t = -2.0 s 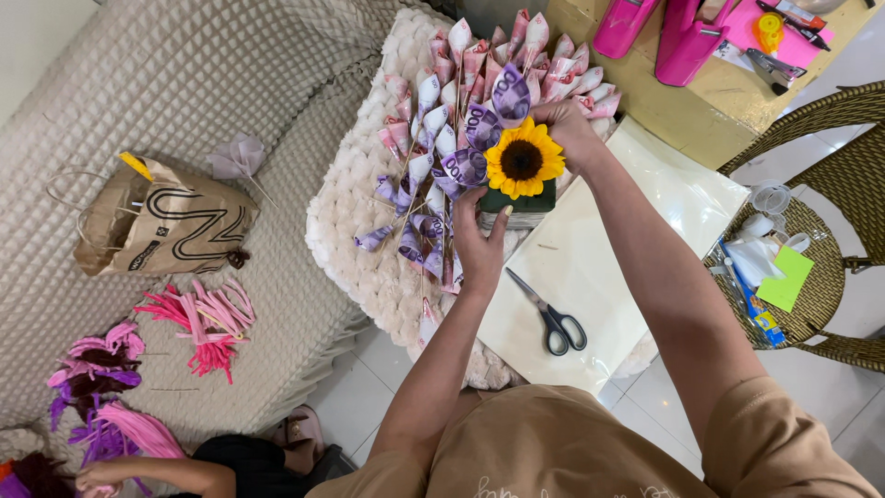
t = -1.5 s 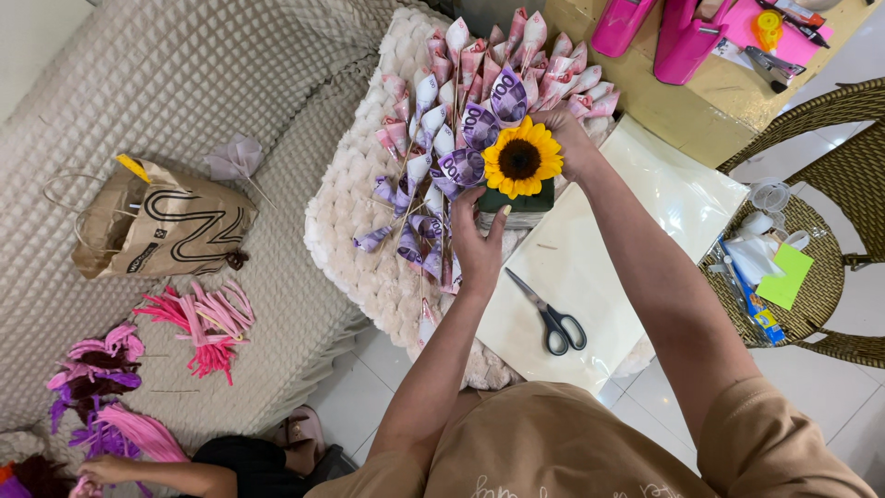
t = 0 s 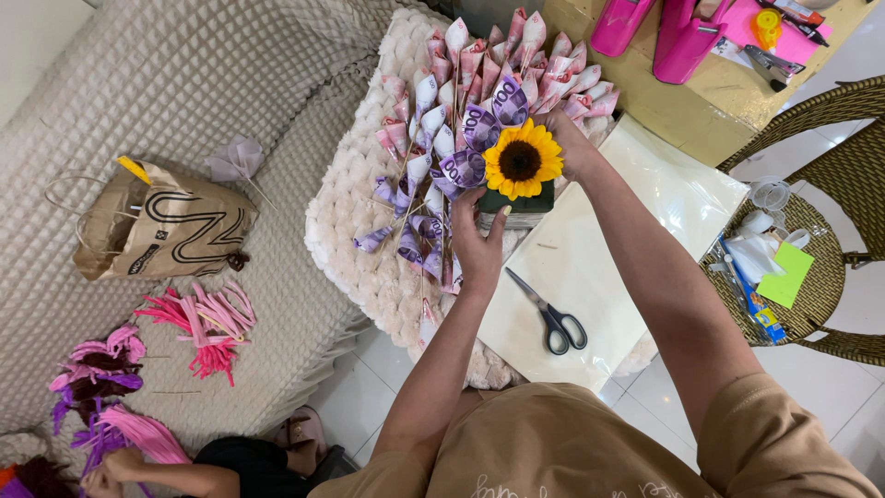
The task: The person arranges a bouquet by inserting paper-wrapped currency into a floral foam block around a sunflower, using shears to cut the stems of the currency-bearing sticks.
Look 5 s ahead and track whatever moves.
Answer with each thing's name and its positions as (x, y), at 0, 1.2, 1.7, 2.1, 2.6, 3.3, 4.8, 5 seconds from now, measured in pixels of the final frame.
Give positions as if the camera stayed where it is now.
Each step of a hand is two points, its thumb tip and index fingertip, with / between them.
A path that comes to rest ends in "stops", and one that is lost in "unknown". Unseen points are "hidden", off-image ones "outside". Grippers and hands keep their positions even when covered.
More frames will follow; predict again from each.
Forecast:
left hand: (505, 209)/(483, 191) (480, 219)/(470, 195) (498, 229)/(492, 195) (507, 231)/(518, 182) (506, 233)/(520, 183) (507, 232)/(523, 183) (470, 140)/(502, 134) (475, 143)/(508, 136)
right hand: (517, 140)/(510, 141) (590, 160)/(579, 142) (558, 119)/(535, 122) (547, 119)/(528, 121) (542, 111)/(521, 119) (516, 128)/(497, 109) (529, 190)/(514, 163) (534, 191)/(519, 164)

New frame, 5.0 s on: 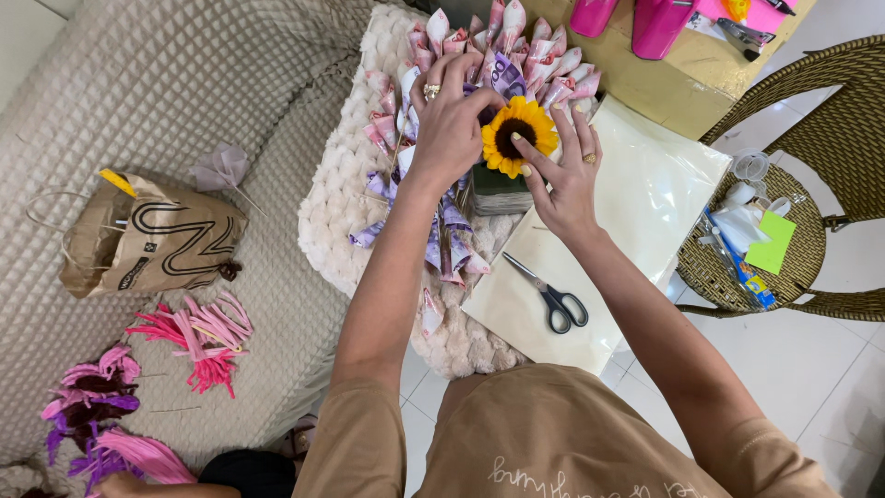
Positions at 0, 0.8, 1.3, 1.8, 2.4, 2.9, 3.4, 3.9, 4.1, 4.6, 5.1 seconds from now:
black-handled scissors: (550, 296) (550, 296) (550, 296) (547, 296) (547, 300) (548, 301) (545, 306) (505, 294) (506, 289) (512, 289) (517, 287)
purple banknote cone on a stick: (437, 175) (437, 175) (437, 175) (437, 175) (437, 175) (434, 180) (417, 170) (418, 192) (423, 192) (427, 204) (430, 208)
left hand: (468, 121)/(500, 112) (483, 112)/(492, 113) (390, 140)/(396, 120) (391, 243)/(384, 233) (438, 214)/(444, 206) (454, 203)/(447, 206) (440, 200)/(436, 194) (455, 217)/(451, 212) (460, 221)/(458, 215) (471, 230)/(470, 226) (478, 231)/(477, 229)
right hand: (530, 164)/(513, 139) (532, 166)/(518, 142) (529, 177)/(521, 149) (549, 311)/(555, 298) (558, 329)/(570, 312) (560, 325)/(570, 313) (555, 332)/(553, 319) (497, 313)/(507, 336) (493, 305)/(508, 328) (498, 307)/(516, 323) (502, 302)/(522, 317)

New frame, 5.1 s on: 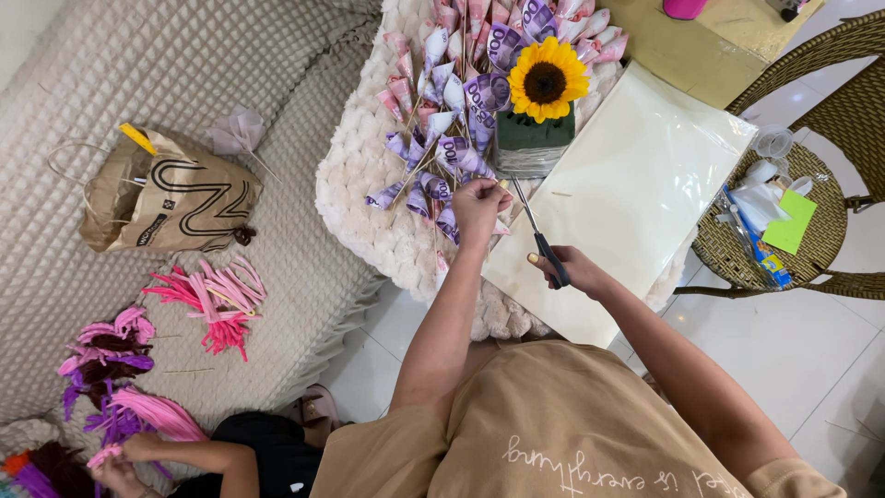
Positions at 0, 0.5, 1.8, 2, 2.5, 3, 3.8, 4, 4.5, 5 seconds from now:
purple banknote cone on a stick: (458, 158) (458, 160) (547, 167) (612, 104) outside outside (583, 3) (581, 9) (579, 15) (578, 18)
left hand: (504, 185)/(502, 184) (505, 190)/(504, 190) (541, 209)/(541, 207) (524, 187)/(523, 169) (511, 127)/(496, 103) stops
right hand: (526, 256)/(544, 274) (540, 263)/(563, 277) (541, 206)/(542, 197) (589, 155)/(589, 158) (583, 31)/(585, 33) (566, 45)/(566, 43) (563, 65)/(553, 56) (561, 70)/(552, 60) (556, 73)/(550, 63) (553, 75)/(546, 67)

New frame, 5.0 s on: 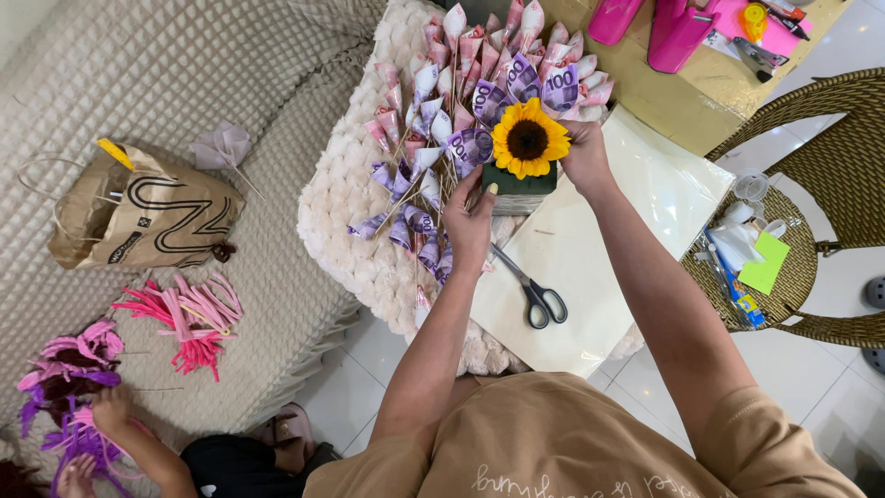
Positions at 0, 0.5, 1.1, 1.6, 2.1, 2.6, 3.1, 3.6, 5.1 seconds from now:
left hand: (493, 190)/(481, 166) (494, 189)/(481, 167) (493, 189)/(482, 167) (492, 189)/(481, 167) (493, 193)/(480, 167) (492, 193)/(479, 168) (492, 192)/(480, 167) (493, 193)/(479, 167) (430, 203)/(427, 207)
right hand: (536, 136)/(529, 129) (533, 136)/(530, 131) (531, 137)/(530, 133) (530, 138)/(530, 134) (559, 57)/(553, 57) (510, 93)/(543, 82) (507, 90)/(553, 72) (538, 67)/(535, 58) (541, 320)/(554, 308)

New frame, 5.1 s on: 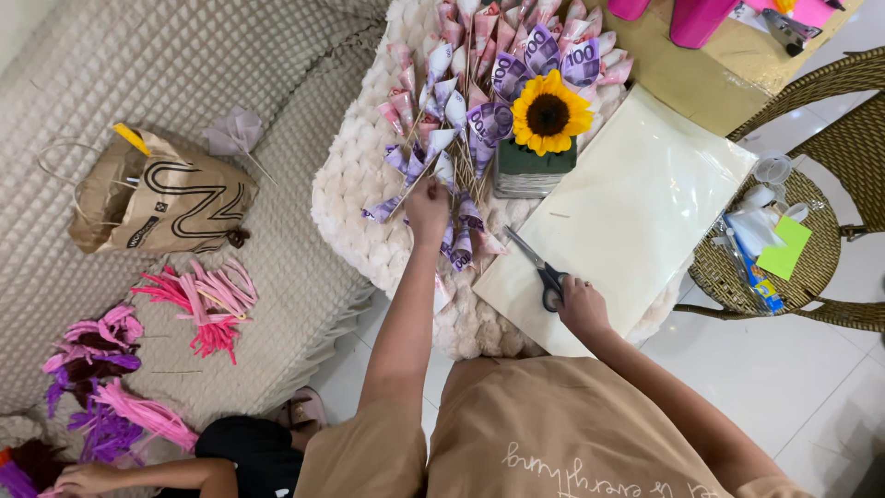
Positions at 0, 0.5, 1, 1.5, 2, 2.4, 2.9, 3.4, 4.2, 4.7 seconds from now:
purple banknote cone on a stick: (447, 238) (449, 240) (412, 220) (406, 219) (412, 212) (429, 211) (449, 189) (454, 187) (495, 194) (556, 201)
left hand: (443, 184)/(440, 189) (460, 213)/(457, 215) (456, 227)/(458, 229) (451, 214)/(457, 219) (464, 209)/(469, 210) (479, 222)/(477, 216) (492, 217)/(491, 214) (496, 218)/(497, 215) (504, 232)/(506, 226) (533, 230)/(537, 226)
right hand: (555, 303)/(568, 291) (566, 317)/(556, 299) (526, 301)/(537, 303) (520, 287)/(535, 302) (517, 293)/(534, 306) (517, 296)/(533, 309) (519, 291)/(530, 307) (518, 288)/(530, 305) (541, 272)/(541, 262) (538, 230)/(543, 222)

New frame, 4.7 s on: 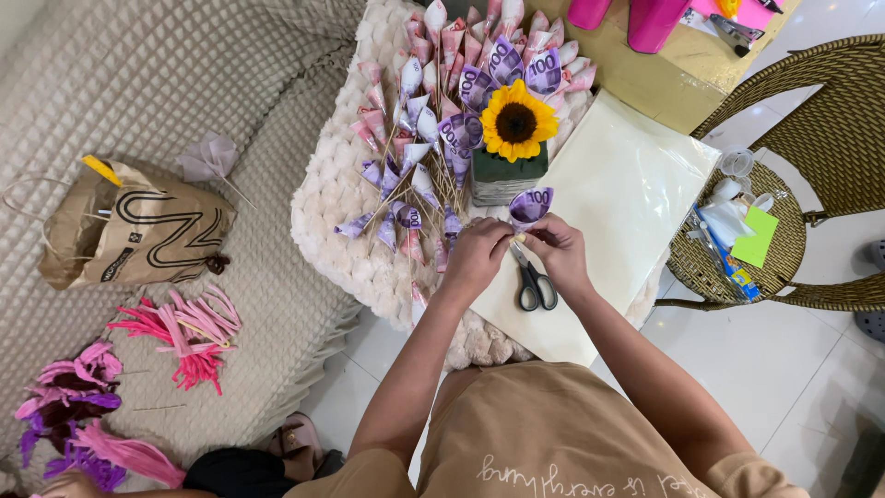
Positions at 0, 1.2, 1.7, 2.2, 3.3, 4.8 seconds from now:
purple banknote cone on a stick: (530, 206) (604, 74) (594, 90) (577, 104) stops
left hand: (512, 236)/(515, 233) (441, 160)/(421, 141) (475, 172)/(474, 149) (478, 171)/(478, 147) (477, 172)/(476, 150) (507, 154)/(516, 125)
right hand: (517, 236)/(521, 228) (563, 112)/(570, 111) (556, 122)/(560, 118) (546, 132)/(550, 121) (536, 135)/(538, 110) (524, 164)/(532, 129)

